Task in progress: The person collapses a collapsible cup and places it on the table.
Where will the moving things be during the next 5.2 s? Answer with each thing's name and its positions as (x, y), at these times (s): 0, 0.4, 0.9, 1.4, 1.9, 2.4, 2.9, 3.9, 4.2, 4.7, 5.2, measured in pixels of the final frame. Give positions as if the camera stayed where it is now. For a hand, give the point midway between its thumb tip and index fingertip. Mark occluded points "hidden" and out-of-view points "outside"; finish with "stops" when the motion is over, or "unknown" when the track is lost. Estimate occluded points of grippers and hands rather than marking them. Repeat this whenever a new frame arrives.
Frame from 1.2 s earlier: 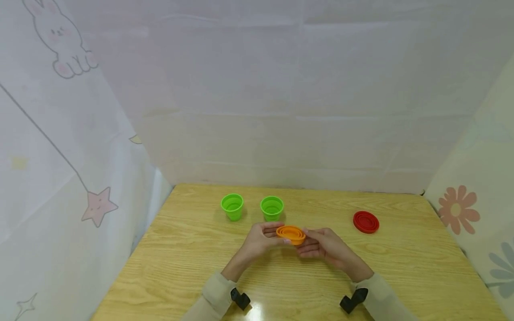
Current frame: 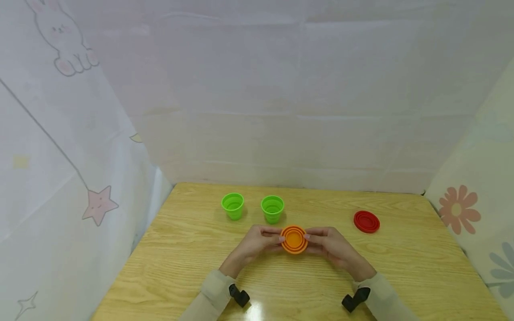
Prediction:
orange collapsible cup: (294, 240) (301, 233) (317, 227) (323, 220) stops
left hand: (278, 235) (287, 229) (304, 223) (309, 216) (307, 214) (305, 217) (297, 218) (267, 216) (259, 212) (259, 207) (262, 206)
right hand: (297, 234) (305, 229) (320, 222) (327, 217) (324, 217) (323, 218) (322, 219) (292, 208) (283, 210) (274, 207) (271, 205)

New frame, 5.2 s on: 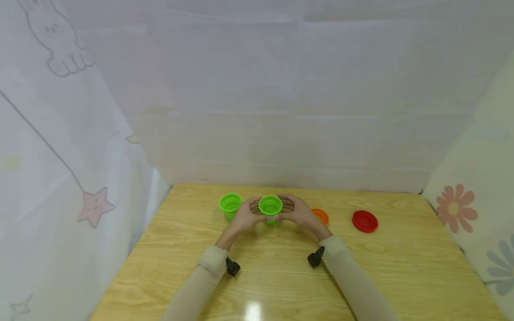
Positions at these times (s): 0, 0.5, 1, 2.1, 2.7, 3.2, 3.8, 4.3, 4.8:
green collapsible cup: (270, 209) (270, 209) (276, 217) (284, 237) (284, 243) (286, 242) stops
left hand: (260, 207) (261, 209) (265, 215) (274, 232) (272, 234) (270, 229) (272, 231) stops
right hand: (269, 206) (267, 208) (272, 216) (286, 227) (283, 233) (284, 234) stops

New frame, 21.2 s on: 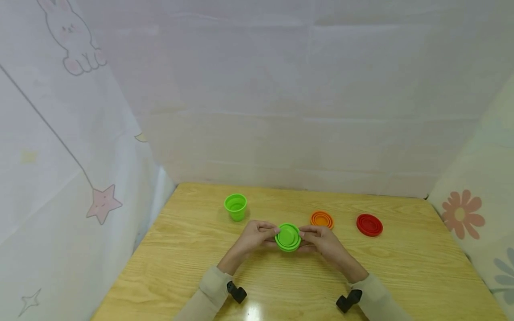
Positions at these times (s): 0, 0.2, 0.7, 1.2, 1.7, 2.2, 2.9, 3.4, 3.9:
left hand: (273, 230) (274, 232) (277, 233) stops

